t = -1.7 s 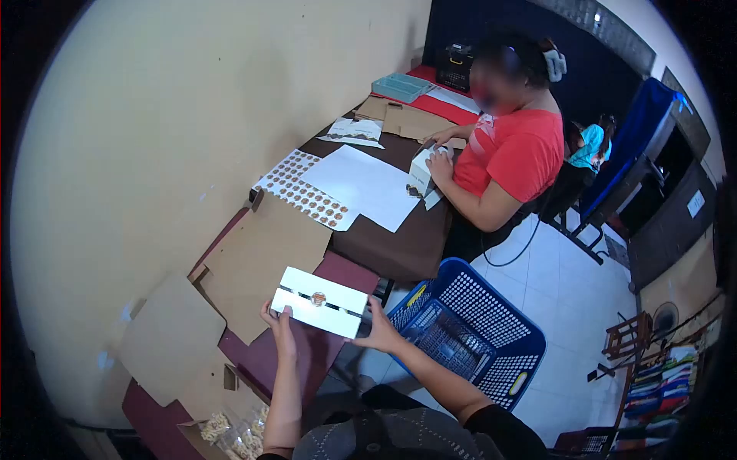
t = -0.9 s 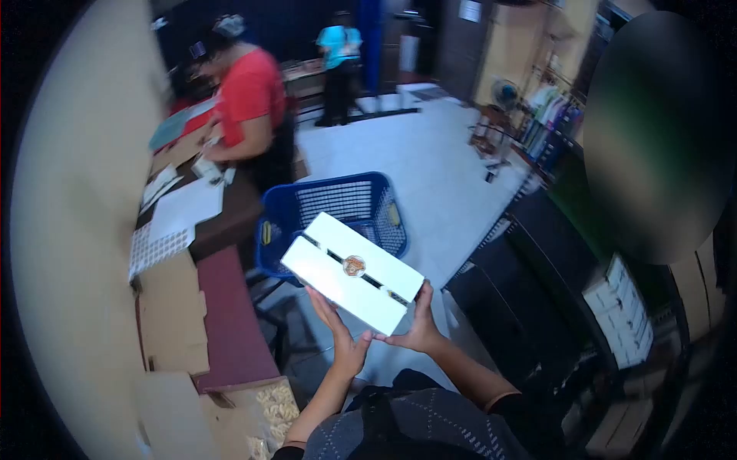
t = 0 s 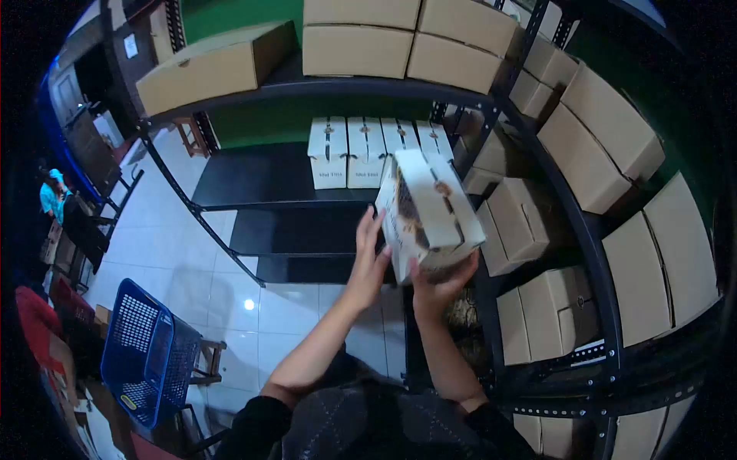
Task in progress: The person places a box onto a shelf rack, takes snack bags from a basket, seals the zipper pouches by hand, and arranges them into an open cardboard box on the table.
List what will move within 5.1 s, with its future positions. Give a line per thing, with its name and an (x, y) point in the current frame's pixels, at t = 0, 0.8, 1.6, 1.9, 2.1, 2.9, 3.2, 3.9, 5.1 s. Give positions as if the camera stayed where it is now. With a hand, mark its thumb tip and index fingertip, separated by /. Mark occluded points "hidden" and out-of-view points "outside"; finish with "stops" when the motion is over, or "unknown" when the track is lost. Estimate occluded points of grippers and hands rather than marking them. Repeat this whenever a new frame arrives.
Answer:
white gift box with round sticker: (428, 213) (452, 134) stops
white gift box with round sticker: (328, 151) (328, 151) (328, 151) (328, 151) (327, 148) (321, 143) (374, 132) (405, 130) (408, 131)
left hand: (389, 248)/(383, 214) (401, 155)/(403, 137) (336, 142)/(333, 128) (308, 145)/(301, 141) (313, 146)/(309, 141) (294, 149)/(288, 141) (347, 128)/(351, 115) (400, 124)/(391, 115) (401, 129)/(383, 119)
right hand: (410, 261)/(474, 246) (432, 134)/(470, 131) (423, 143)/(467, 137) (344, 167)/(359, 143) (334, 166)/(346, 151) (323, 178)/(350, 149) (373, 156)/(386, 146) (406, 127)/(430, 116) (415, 151)/(419, 131)

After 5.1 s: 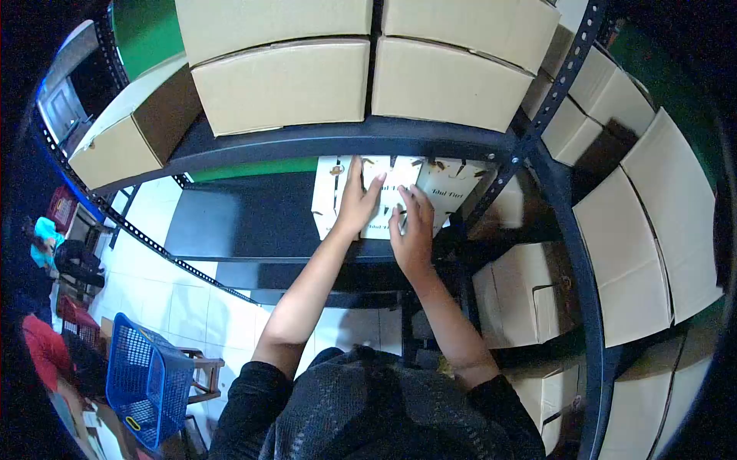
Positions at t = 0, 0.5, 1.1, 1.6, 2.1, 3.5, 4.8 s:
left hand: (381, 177)/(360, 158) (386, 190)/(352, 161) (296, 246)/(254, 222) (160, 392)/(136, 393) outside outside outside
right hand: (397, 212)/(402, 187) (395, 215)/(402, 193) (335, 236)/(331, 212) (183, 339)/(169, 325) (157, 443)/(144, 439) outside outside

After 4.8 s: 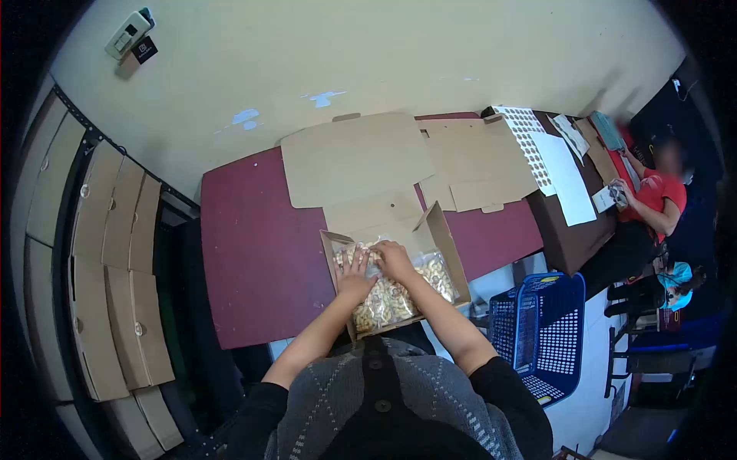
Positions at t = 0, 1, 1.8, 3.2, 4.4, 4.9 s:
clear zipper pouch of cashews: hidden hidden hidden (525, 348) (430, 302) (415, 333)
left hand: (379, 277)/(367, 251) (397, 302)/(387, 271) unknown
right hand: (375, 263)/(372, 250) (404, 275)/(421, 246) (485, 298)/(489, 280) (526, 350)/(525, 359) (434, 311)/(429, 293) (424, 334)/(407, 319)

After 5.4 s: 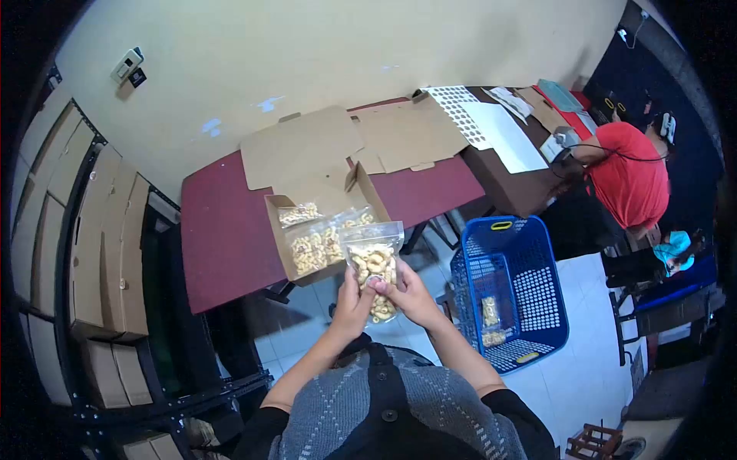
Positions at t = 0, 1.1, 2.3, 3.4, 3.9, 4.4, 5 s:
clear zipper pouch of cashews: (374, 269) (318, 278) (293, 237) (345, 194) (346, 196) (344, 198) (332, 204)
left hand: (373, 279)/(362, 258) (315, 296)/(297, 262) (272, 217)/(274, 216) (340, 185)/(339, 173) (320, 183)/(326, 178) (337, 206)/(321, 191) (312, 218)/(303, 206)
right hand: (379, 283)/(375, 257) (317, 272)/(318, 261) (301, 222)/(298, 224) (335, 173)/(335, 169) (354, 167)/(352, 167) (365, 157)/(369, 149) (342, 202)/(335, 189)

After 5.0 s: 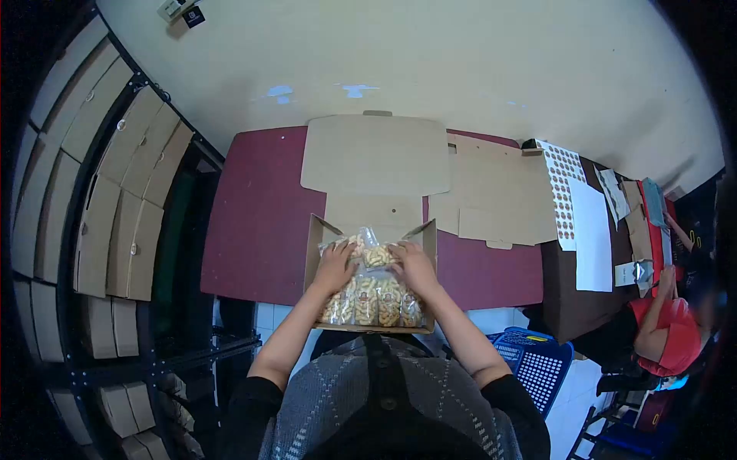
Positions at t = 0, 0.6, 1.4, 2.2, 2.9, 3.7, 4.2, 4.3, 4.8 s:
clear zipper pouch of cashews: (472, 420) (472, 420) (472, 420) (472, 420) (453, 412) (519, 359) (406, 302) (388, 293) (350, 288)
left hand: (356, 264)/(352, 244) (349, 263)/(353, 254) (358, 301)/(348, 272) (479, 423)/(501, 410) (442, 406)/(441, 402) (510, 368)/(504, 337) (399, 300)/(403, 283) (379, 292)/(383, 276) (342, 291)/(341, 267)
right hand: (395, 265)/(395, 246) (384, 262)/(387, 239) (460, 316)/(470, 298) (474, 436)/(483, 437) (467, 417)/(475, 418) (505, 388)/(512, 385) (406, 308)/(408, 291) (389, 299)/(389, 286) (353, 286)/(350, 274)

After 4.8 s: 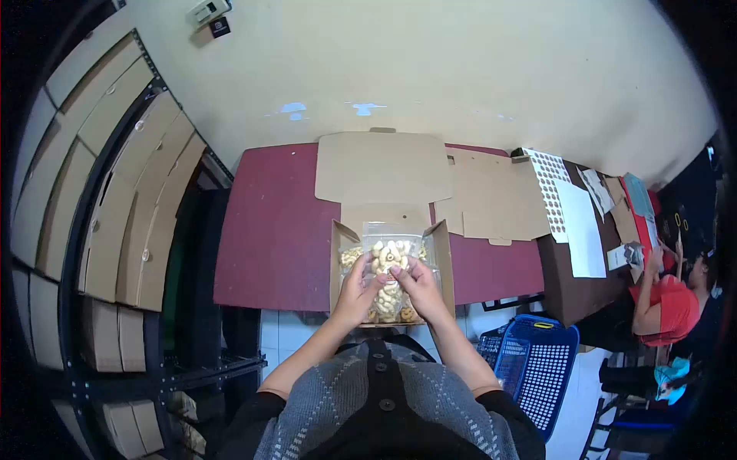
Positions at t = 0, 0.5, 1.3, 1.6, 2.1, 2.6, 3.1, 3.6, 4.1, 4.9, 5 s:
clear zipper pouch of cashews: (390, 270) (407, 266) (425, 262) (435, 266) (479, 291) (471, 322) (473, 301) (418, 296) (357, 308) (351, 324) (364, 329)
left hand: (384, 274)/(378, 255) (408, 284)/(392, 250) (424, 282)/(411, 247) (434, 271)/(424, 248) (474, 287)/(475, 272) (481, 307)/(475, 306) (464, 278)/(471, 261) (420, 289)/(415, 271) (330, 308)/(339, 299) (330, 326)/(330, 320) (334, 330)/(340, 319)
right hand: (393, 268)/(387, 259) (408, 274)/(405, 254) (428, 266)/(420, 258) (443, 267)/(440, 248) (483, 296)/(490, 274) (494, 315)/(488, 310) (500, 306)/(500, 289) (418, 272)/(440, 257) (352, 295)/(346, 290) (363, 307)/(349, 305) (370, 306)/(356, 304)

